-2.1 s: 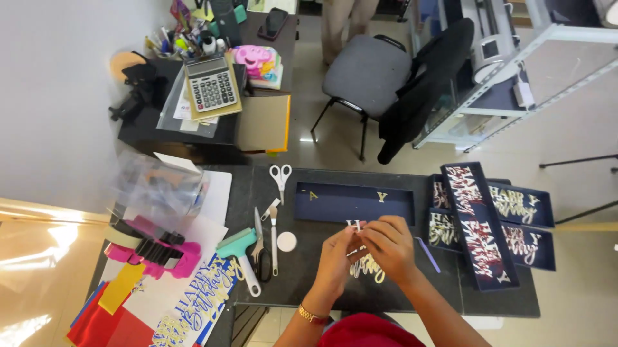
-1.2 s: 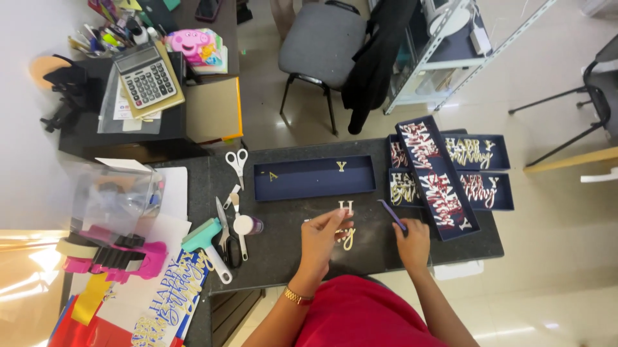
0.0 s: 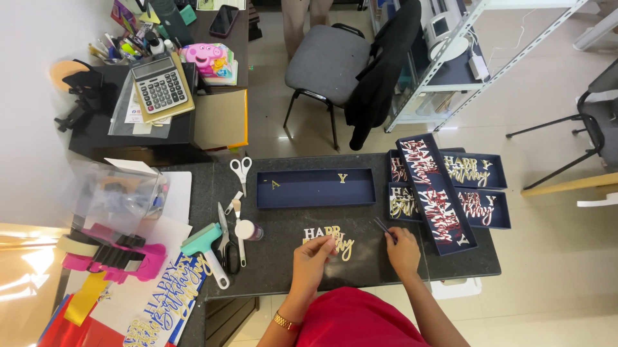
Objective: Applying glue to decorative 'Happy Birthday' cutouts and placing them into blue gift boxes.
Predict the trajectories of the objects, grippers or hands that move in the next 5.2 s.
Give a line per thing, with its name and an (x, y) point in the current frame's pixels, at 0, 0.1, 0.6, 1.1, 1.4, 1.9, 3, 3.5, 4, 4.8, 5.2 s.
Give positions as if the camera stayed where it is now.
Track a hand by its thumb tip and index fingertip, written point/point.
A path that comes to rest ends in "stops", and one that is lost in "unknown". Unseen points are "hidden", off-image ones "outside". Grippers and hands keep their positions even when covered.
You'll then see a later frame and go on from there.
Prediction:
gold letter H cutout: (332, 233) (333, 233) (335, 229) (328, 227) (339, 232) (337, 242) (366, 217) (364, 222) (369, 215) (243, 264) (203, 309)
purple tweezers: (385, 229) (387, 228) (369, 214) (368, 215) (358, 232) (356, 241) (380, 227) (376, 230) (380, 227) (251, 313) outside
left hand: (332, 241)/(336, 238) (332, 241)/(336, 237) (329, 232)/(335, 229) (321, 226)/(330, 228) (336, 230)/(338, 235) (338, 240)/(335, 240) (363, 229)/(364, 214) (361, 235)/(361, 219) (362, 238)/(347, 190) (257, 270)/(260, 286) (216, 312)/(225, 319)
right hand: (387, 234)/(388, 231) (389, 233)/(391, 231) (372, 222)/(367, 216) (371, 223)/(363, 217) (361, 240)/(355, 237) (359, 248)/(354, 249) (384, 235)/(377, 232) (381, 237)/(374, 235) (384, 236)/(379, 235) (292, 237)/(292, 227) (246, 237)/(250, 216)

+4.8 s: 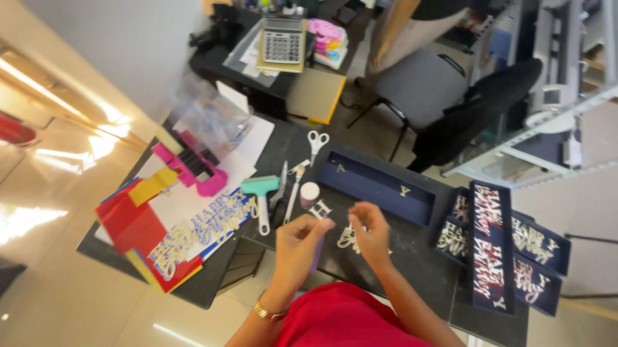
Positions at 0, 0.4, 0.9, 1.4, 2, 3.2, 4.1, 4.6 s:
gold letter H cutout: (321, 210) (259, 236) (261, 236) (284, 213) (353, 273) (356, 269) (357, 267) (354, 262)
purple tweezers: (316, 253) (263, 275) (261, 265) hidden hidden hidden hidden hidden
purple glue bottle: (309, 195) (310, 194) (311, 192) (360, 211) outside (430, 343) (428, 334) (428, 341)
left hand: (330, 221)/(327, 235) (269, 243)/(273, 253) (269, 243)/(272, 252) (289, 224)/(278, 242) (353, 286)/(328, 307) (351, 284)/(330, 302) (351, 281)/(331, 298) (349, 277)/(323, 297)
right hand: (351, 216)/(355, 206) (299, 200)/(310, 184) (302, 197)/(315, 184) (337, 204)/(354, 197) (419, 338)/(461, 316) (409, 330)/(447, 308) (401, 320)/(442, 304) (419, 331)/(452, 307)

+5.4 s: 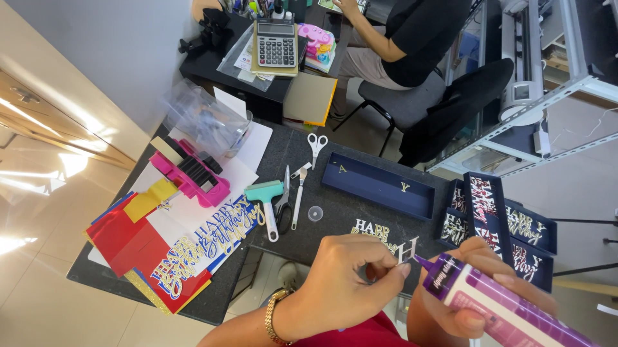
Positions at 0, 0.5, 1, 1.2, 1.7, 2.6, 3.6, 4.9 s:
gold letter H cutout: (407, 250) (412, 253) (411, 252) (410, 253) (408, 254) (275, 213) (212, 224) (343, 208)
purple tweezers: hidden hidden hidden hidden hidden hidden (213, 283) (341, 243)
purple glue bottle: (512, 308) (501, 310) (502, 308) (505, 308) (505, 300) (436, 187) (331, 201) (316, 199)
left hand: (404, 265)/(383, 286) (403, 268)/(388, 286) (407, 267)/(387, 285) (403, 268)/(387, 285) (403, 268)/(384, 284) (284, 227)/(280, 247) (217, 231)/(216, 252) (347, 222)/(352, 225)
right hand: (472, 310)/(506, 290) (463, 323)/(494, 288) (465, 319)/(498, 288) (475, 316)/(503, 283) (470, 307)/(497, 280) (402, 184)/(429, 174) (317, 208)/(329, 200) (358, 234)/(348, 231)

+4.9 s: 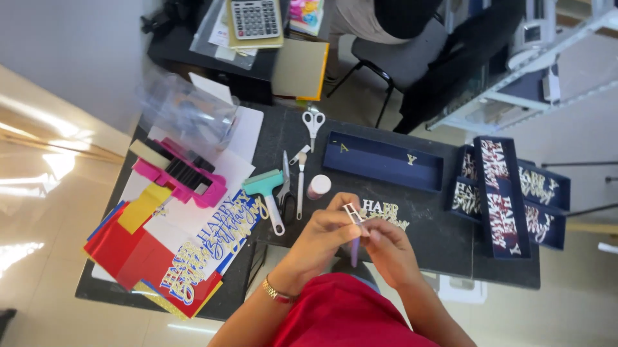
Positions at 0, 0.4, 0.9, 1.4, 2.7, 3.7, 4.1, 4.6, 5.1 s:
gold letter H cutout: (353, 214) (388, 239) (388, 232) (367, 213) (369, 206) stops
purple tweezers: (354, 249) (391, 274) (391, 247) (376, 219) (375, 216) (379, 222) stops
left hand: (360, 231)/(365, 233) (390, 253)/(391, 264) (368, 239)/(369, 227) (363, 213)/(364, 202) (362, 214)/(370, 201) stops
right hand: (371, 232)/(359, 230) (386, 266)/(382, 269) (393, 254)/(392, 251) (379, 224)/(378, 221) (379, 221)/(378, 217) (381, 212)/(376, 207) stops

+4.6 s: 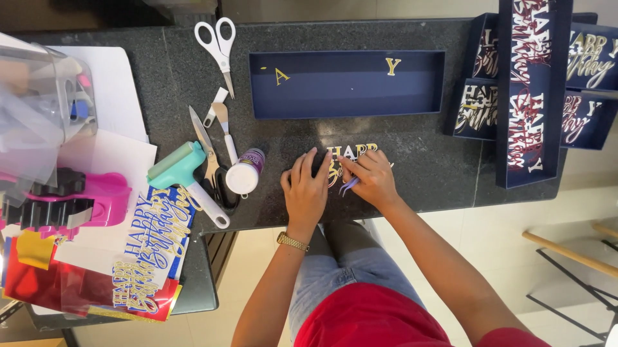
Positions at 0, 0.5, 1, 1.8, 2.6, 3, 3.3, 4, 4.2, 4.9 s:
purple tweezers: (350, 184) (349, 185) (348, 186) (349, 191) (355, 193) (430, 171) (432, 119) (281, 88) (274, 80) (264, 80)
gold letter A cutout: (281, 76) (281, 76) (281, 76) (281, 76) (281, 76) (281, 76) (281, 76) (281, 76) (278, 75) (300, 107)
left hand: (326, 170)/(331, 153) (326, 170)/(331, 153) (326, 170)/(331, 154) (326, 171)/(331, 154) (326, 172)/(333, 155) (322, 173)/(322, 153) (346, 192)/(343, 164) stops
right hand: (348, 165)/(340, 161) (347, 165)/(340, 161) (344, 164)/(339, 155) (344, 168)/(340, 163) (344, 168)/(340, 159) (410, 145)/(408, 129) (406, 100)/(413, 82) (282, 86)/(280, 65) (278, 82)/(281, 73) (278, 82)/(282, 77)

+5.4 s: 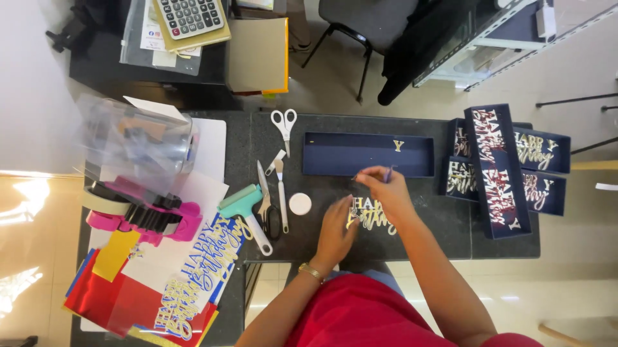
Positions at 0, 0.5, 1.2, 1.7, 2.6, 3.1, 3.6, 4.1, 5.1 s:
purple tweezers: (387, 175) (360, 195) (323, 223) stops
purple glue bottle: (300, 203) (300, 203) (300, 203) (305, 204) (490, 327) outside outside outside outside
gold letter A cutout: (354, 178) (352, 212) hidden hidden (367, 298) (400, 327) (401, 324) (395, 332) (397, 340)
left hand: (358, 220)/(352, 195) (358, 220)/(352, 207) (286, 233)/(285, 225) (294, 217)/(292, 211) (369, 313)/(369, 293) outside/(396, 324) (402, 345)/(396, 321) outside/(393, 329) outside/(397, 333)
right hand: (357, 177)/(360, 172) (356, 214)/(355, 207) (301, 220)/(301, 184) (292, 216)/(292, 199) (471, 345)/(475, 297) outside/(507, 341) outside/(506, 343) outside outside

